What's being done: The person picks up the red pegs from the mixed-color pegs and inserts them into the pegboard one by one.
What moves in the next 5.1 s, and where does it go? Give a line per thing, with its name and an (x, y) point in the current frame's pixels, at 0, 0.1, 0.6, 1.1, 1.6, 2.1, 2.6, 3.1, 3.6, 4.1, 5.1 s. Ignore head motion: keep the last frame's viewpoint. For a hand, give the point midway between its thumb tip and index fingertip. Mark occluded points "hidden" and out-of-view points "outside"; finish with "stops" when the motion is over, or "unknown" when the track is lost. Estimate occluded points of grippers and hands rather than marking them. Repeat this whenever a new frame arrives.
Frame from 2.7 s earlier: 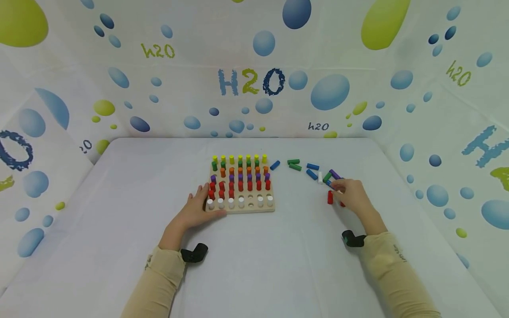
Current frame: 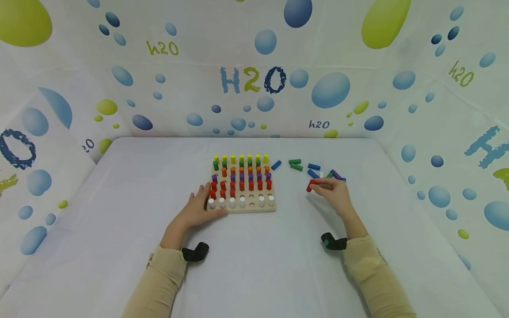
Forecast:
red wooden peg: (310, 185) (307, 186) (283, 186) (266, 184) (248, 188) (242, 188) stops
right hand: (306, 184) (303, 184) (279, 183) (260, 183) (242, 186) (237, 189) (236, 192) (237, 193) (252, 185) (280, 183) (324, 187)

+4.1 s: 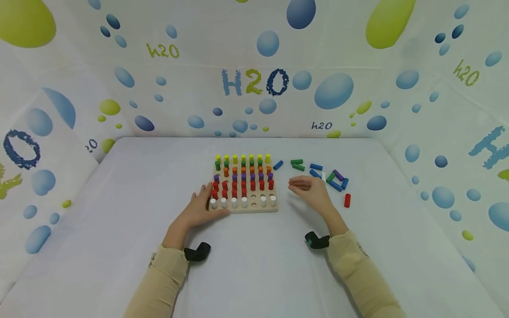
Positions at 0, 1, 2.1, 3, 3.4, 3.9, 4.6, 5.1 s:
red wooden peg: (348, 201) hidden hidden (354, 192) (344, 191) (329, 189) (292, 182) (268, 184)
right hand: (283, 184) (327, 188) (340, 199) (343, 187) (338, 185) (324, 185) (287, 178) (262, 180)

